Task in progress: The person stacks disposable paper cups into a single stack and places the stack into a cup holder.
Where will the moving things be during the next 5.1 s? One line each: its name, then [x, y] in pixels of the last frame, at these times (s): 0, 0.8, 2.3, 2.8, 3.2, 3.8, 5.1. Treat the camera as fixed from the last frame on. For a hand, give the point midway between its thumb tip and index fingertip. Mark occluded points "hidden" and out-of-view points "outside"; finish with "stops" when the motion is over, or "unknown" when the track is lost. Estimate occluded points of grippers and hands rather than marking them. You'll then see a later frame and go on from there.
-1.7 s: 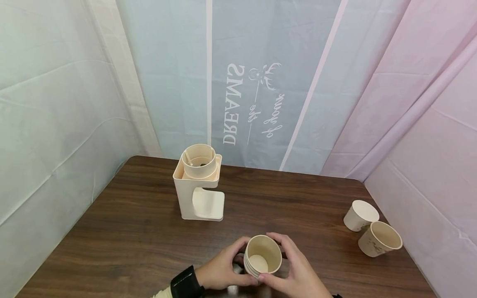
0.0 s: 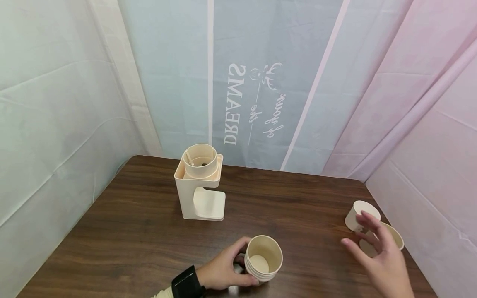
brown paper cup: [382, 239] [382, 239] [381, 238] [377, 232] [368, 227] [338, 227] [274, 246]
right hand: [358, 229] [405, 230] [388, 235] [385, 228] [379, 224] [348, 224] [277, 246]

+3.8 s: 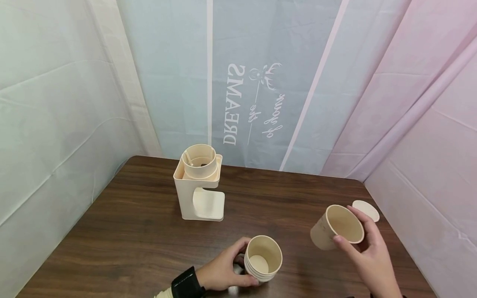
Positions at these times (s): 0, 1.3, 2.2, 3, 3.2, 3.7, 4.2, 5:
stack of paper cups: [262, 259] [257, 265] [258, 268] [259, 266] stops
brown paper cup: [338, 227] [274, 246] [265, 253] stops
right hand: [347, 224] [277, 246] [266, 254] [264, 255] [265, 254] [268, 254] [309, 223] [374, 198]

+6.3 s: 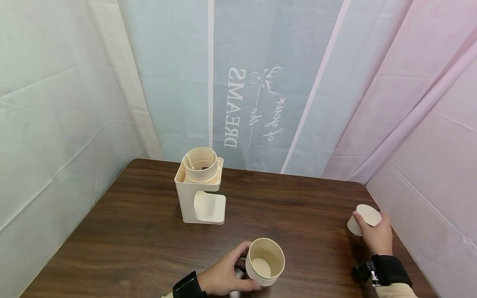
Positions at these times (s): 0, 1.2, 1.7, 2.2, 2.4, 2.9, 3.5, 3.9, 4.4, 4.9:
brown paper cup: [266, 258] [266, 259] [265, 259] [263, 259] [258, 259] [254, 258] hidden hidden hidden hidden
white paper cup with green print: [364, 219] [346, 209] [325, 217] [294, 239] [286, 244] [277, 247] [270, 253] [268, 256] stops
right hand: [379, 215] [358, 205] [333, 213] [299, 239] [289, 245] [278, 248] [270, 253] stops

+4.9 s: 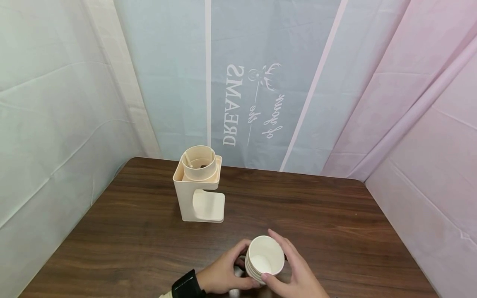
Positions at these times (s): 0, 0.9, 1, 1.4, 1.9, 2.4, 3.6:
stack of paper cups: [258, 274] [259, 278] [260, 279] [260, 280] [259, 277] [250, 257] [216, 182]
white paper cup with green print: [265, 257] [263, 257] [264, 258] [264, 257] [262, 254] [253, 234] [217, 154]
left hand: [263, 267] [263, 266] [260, 266] [256, 269] [258, 267] [249, 248] [211, 178]
right hand: [267, 255] [271, 263] [273, 265] [274, 272] [269, 270] [259, 250] [229, 179]

